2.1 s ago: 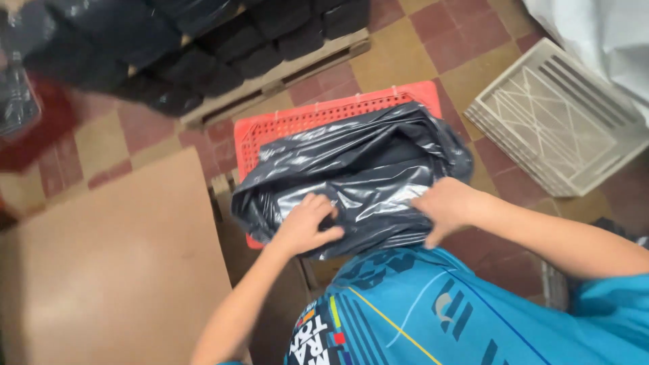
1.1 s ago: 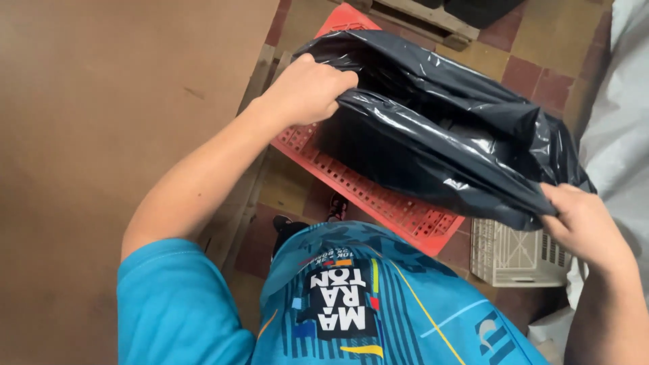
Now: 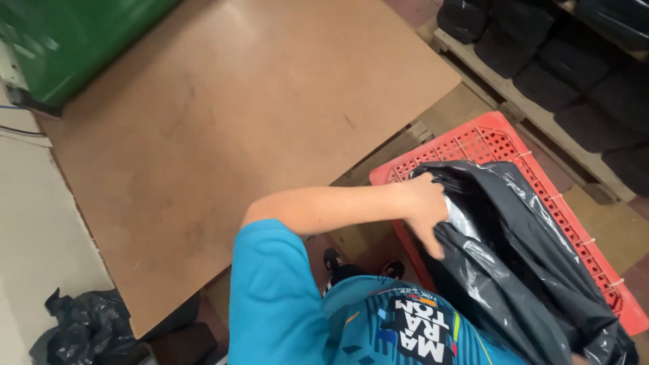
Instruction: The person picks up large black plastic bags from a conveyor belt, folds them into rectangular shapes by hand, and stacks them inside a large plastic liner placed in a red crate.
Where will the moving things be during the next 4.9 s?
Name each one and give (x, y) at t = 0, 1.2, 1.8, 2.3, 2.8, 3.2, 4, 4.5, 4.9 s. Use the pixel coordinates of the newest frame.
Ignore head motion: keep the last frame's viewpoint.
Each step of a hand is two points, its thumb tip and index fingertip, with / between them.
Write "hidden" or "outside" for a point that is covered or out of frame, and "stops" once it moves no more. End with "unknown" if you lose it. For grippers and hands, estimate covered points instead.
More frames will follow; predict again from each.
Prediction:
large black plastic liner: (517, 269) (489, 256) (518, 261) (533, 245) (485, 180) stops
bundle of black plastic bags: hidden hidden hidden hidden hidden (51, 25) (74, 56) (29, 55) (76, 124)
left hand: (439, 249)/(436, 221) (496, 185)/(502, 167) (530, 158)/(522, 164) (448, 164)/(452, 154) (223, 194)/(226, 195) (194, 200)/(198, 202) (209, 213)/(214, 215) (202, 180)/(204, 182) (211, 131)/(224, 132)

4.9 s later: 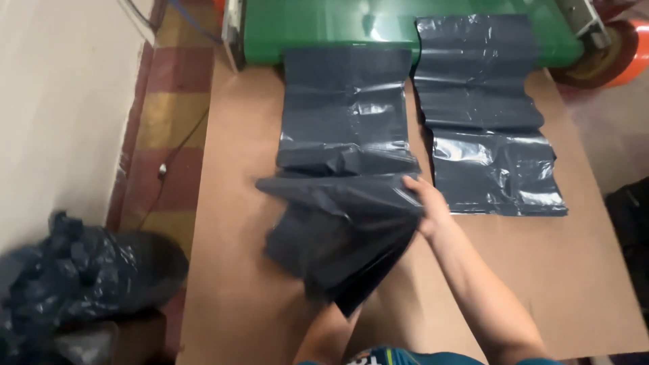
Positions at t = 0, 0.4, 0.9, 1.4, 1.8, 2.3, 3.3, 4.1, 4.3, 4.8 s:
bundle of black plastic bags: (345, 177) (349, 238) (386, 314) outside (396, 263) (395, 244) (418, 256) (382, 245) (383, 241) (387, 243)
left hand: (398, 225)/(400, 228) (281, 282)/(280, 290) (285, 329)/(273, 293) outside (333, 275)/(323, 274) (332, 218)/(328, 231) (359, 259)/(361, 227) (306, 197)/(301, 198) (304, 201)/(300, 202) (367, 241)/(362, 233)
right hand: (402, 178)/(400, 178) (426, 286)/(424, 286) (451, 304)/(461, 272) outside/(541, 358) (434, 269)/(435, 256) (427, 270)/(425, 264) (433, 287)/(434, 291) (409, 196)/(417, 199) (407, 199)/(422, 200) (403, 197)/(416, 190)

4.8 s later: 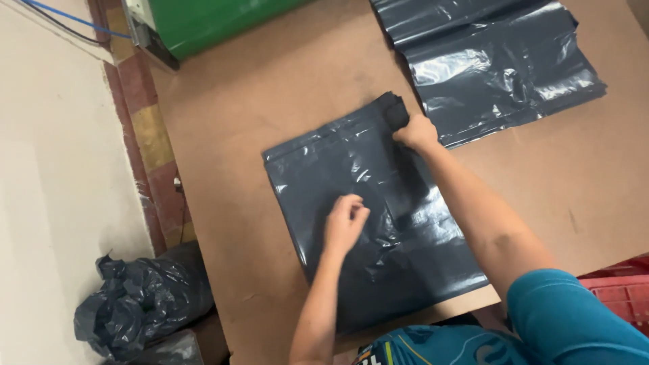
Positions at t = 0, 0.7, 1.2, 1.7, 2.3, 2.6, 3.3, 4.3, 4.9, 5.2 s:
bundle of black plastic bags: (373, 213) (389, 251) (386, 255) (393, 259) (383, 257) (395, 279) (394, 280) (306, 250) stops
bundle of black plastic bags: (487, 56) (487, 56) (487, 56) (487, 56) (487, 56) (487, 56) (487, 56) (479, 10) (486, 8) outside
left hand: (361, 207)/(354, 199) (277, 247)/(310, 231) (313, 250)/(298, 247) (397, 269)/(373, 244) (405, 281)/(413, 264) (373, 278)/(393, 270) (313, 290)/(298, 296) (356, 195)/(341, 180) (439, 163)/(424, 141) (478, 202)/(473, 190)
right hand: (392, 140)/(406, 125) (468, 249)/(457, 252) (480, 257)/(460, 260) (397, 290)/(397, 245) (405, 219)/(389, 194) (433, 282)/(430, 273) (466, 270)/(483, 259) (564, 77)/(581, 68) (536, 40)/(541, 36) (558, 62)/(545, 42)

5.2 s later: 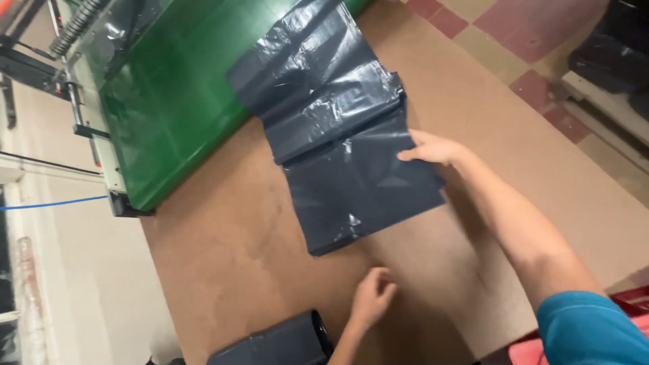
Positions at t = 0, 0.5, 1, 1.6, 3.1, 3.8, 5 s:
bundle of black plastic bags: (337, 127) (374, 182) (372, 281) outside (402, 279) outside (398, 268)
left hand: (392, 283)/(386, 271) (315, 238)/(332, 227) (352, 297)/(334, 278) outside (405, 220)/(397, 197) (315, 260)/(300, 254) (337, 213)/(323, 187)
right hand: (391, 160)/(382, 141) (477, 210)/(478, 201) (498, 252)/(504, 217) outside (458, 242)/(458, 238) (478, 234)/(480, 217) (411, 177)/(415, 165)

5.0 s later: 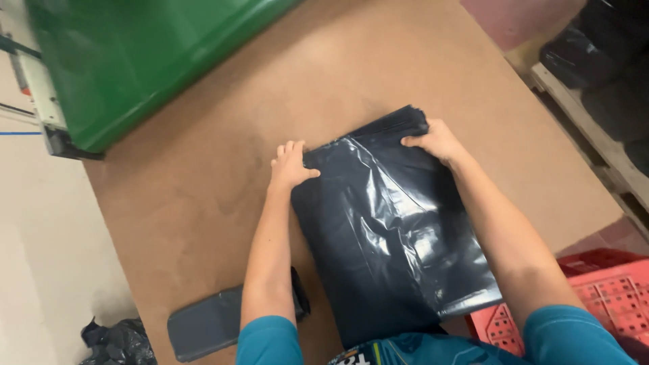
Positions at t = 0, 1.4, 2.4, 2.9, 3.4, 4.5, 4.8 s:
bundle of black plastic bags: (393, 228) (381, 206) (382, 224) (395, 244) (391, 248) outside outside
left hand: (319, 175)/(305, 147) (365, 281)/(349, 260) (380, 233)/(388, 211) (324, 251)/(344, 245) (322, 262)/(305, 254) outside outside
right hand: (400, 144)/(404, 132) (436, 261)/(438, 229) (394, 197)/(388, 185) (422, 263)/(423, 258) (449, 234)/(480, 229) outside outside

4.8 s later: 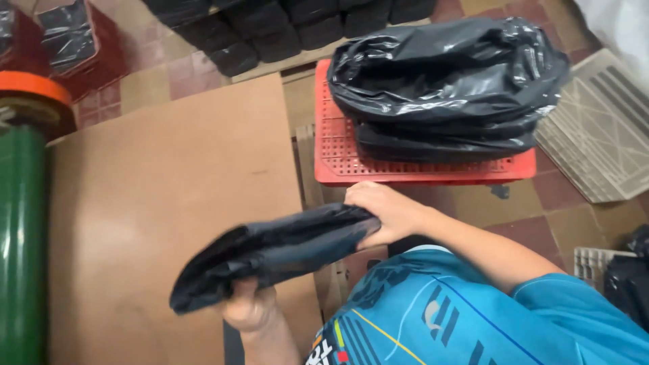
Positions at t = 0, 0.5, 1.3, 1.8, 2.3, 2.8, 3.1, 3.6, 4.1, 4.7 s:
large black plastic liner: (446, 87) (446, 87) (412, 146) (413, 145) (417, 145) (465, 124) (451, 96) (416, 101) stops
bundle of black plastic bags: (233, 345) (233, 345) (233, 345) (233, 345) (233, 345) (233, 345) (233, 345) outside outside (288, 288)
bundle of black plastic bags: (274, 253) (470, 22) (462, 100) (442, 113) (446, 102) hidden hidden hidden hidden hidden
left hand: (246, 275)/(212, 256) (378, 54)/(368, 39) (414, 134)/(378, 132) (390, 147)/(385, 143) (413, 90)/(396, 91) (388, 105)/(377, 89) (424, 83)/(416, 66) (238, 327)/(222, 327) (261, 320)/(245, 318) (269, 352)/(273, 329)
right hand: (357, 249)/(344, 210) (533, 23)/outside (450, 80)/(453, 85) (419, 97)/(409, 104) (443, 101)/(444, 109) (508, 108)/(548, 102) (513, 119)/(514, 111) (337, 268)/(329, 262) (273, 334)/(257, 307) (302, 261)/(291, 239)

